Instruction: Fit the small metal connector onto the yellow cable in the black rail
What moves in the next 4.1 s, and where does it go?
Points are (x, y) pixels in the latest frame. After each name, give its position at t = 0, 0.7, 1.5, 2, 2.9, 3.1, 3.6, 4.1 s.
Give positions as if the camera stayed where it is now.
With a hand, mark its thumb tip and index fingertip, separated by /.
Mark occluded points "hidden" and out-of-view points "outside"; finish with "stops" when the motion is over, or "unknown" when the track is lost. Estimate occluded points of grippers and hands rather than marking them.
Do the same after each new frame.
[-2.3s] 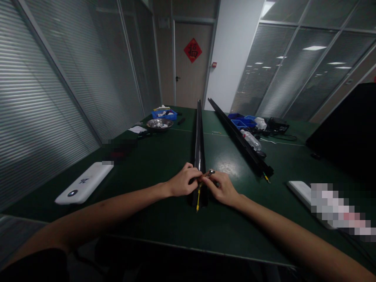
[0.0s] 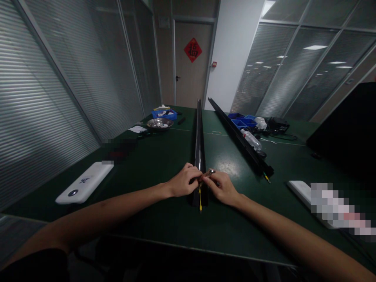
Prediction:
left hand: (199, 181)/(203, 184) (199, 181)/(202, 184) (199, 181)/(202, 185) (199, 181)/(202, 184) (200, 181)/(204, 184) (201, 181)/(203, 184) (205, 183)/(199, 183) (207, 183)/(202, 184)

